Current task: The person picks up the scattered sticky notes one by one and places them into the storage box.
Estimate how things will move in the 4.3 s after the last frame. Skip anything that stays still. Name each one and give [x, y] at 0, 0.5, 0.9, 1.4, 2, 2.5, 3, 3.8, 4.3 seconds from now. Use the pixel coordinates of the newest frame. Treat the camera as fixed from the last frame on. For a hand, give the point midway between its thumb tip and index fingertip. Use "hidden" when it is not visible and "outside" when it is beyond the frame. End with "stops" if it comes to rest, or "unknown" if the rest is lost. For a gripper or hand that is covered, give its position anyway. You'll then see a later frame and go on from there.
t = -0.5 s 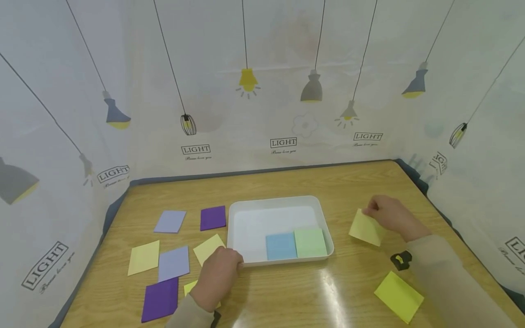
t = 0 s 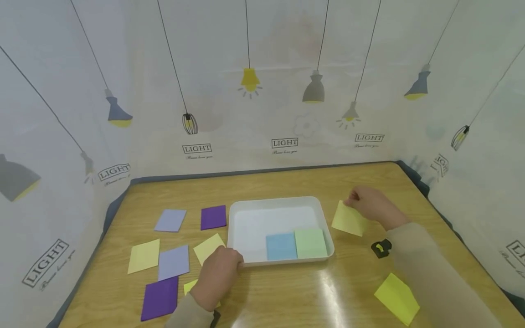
pale yellow sticky note pad: [349, 219] [325, 214] [313, 213] [305, 215] stops
right hand: [344, 201] [319, 197] [306, 198] [297, 201] [297, 204] [297, 204] [299, 204] [326, 214] [342, 225]

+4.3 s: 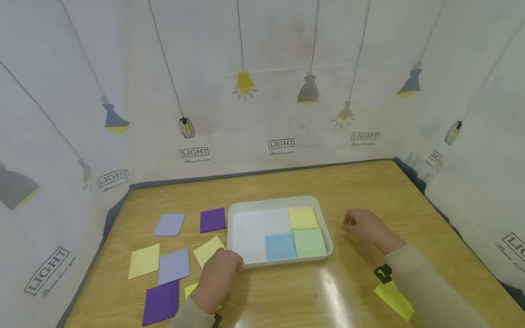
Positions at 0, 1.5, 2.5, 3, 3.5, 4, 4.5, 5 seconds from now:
bright yellow sticky note pad: [395, 299] [391, 294] [380, 282] [383, 273] [361, 249] [337, 238] [316, 229] [303, 226]
right hand: [340, 224] [382, 267] [377, 262] [377, 251] [357, 231] [335, 219] [314, 212] [302, 209]

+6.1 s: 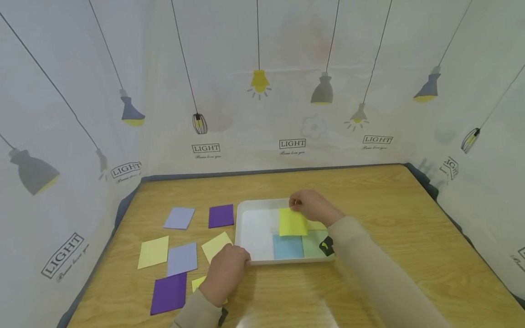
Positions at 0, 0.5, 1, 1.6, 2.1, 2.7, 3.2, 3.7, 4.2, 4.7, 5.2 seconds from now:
right hand: [292, 207] [285, 206] [283, 207] [283, 210] [284, 210] [285, 211] [285, 208] [294, 206] [300, 213] [317, 237] [327, 255]

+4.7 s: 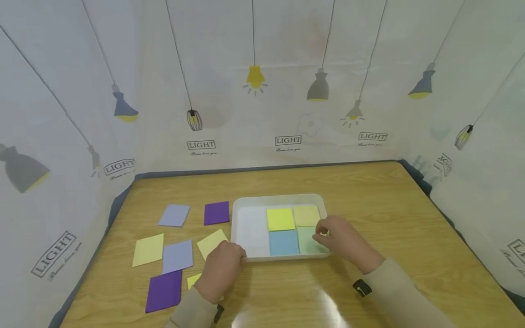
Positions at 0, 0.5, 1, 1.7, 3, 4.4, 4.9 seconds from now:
left hand: [243, 259] [241, 260] [240, 260] [244, 249] [214, 237] [211, 235] [214, 239]
right hand: [313, 233] [322, 251] stops

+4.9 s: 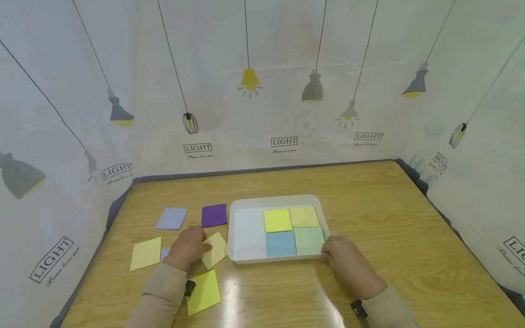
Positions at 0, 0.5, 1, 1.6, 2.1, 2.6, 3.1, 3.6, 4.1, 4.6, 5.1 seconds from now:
pale yellow sticky note pad: [213, 251] [213, 250] [213, 249] [210, 245] [207, 243] [212, 237] [226, 231] [245, 226] [272, 217] [290, 215] [298, 214]
left hand: [211, 241] [212, 240] [212, 239] [204, 231] [203, 228] [209, 220] [222, 217] [243, 210] [268, 203] [286, 201] [293, 199]

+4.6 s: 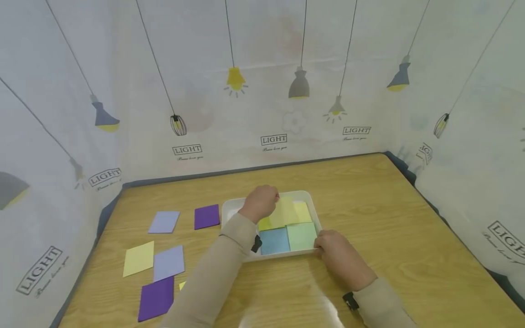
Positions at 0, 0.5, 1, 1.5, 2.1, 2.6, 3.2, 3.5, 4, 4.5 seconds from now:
pale yellow sticky note pad: [282, 212] [290, 211] [297, 208] stops
left hand: [277, 198] [284, 197] [292, 193] [295, 197] [294, 199] [289, 202] [274, 209] [259, 216] [241, 225] [218, 242]

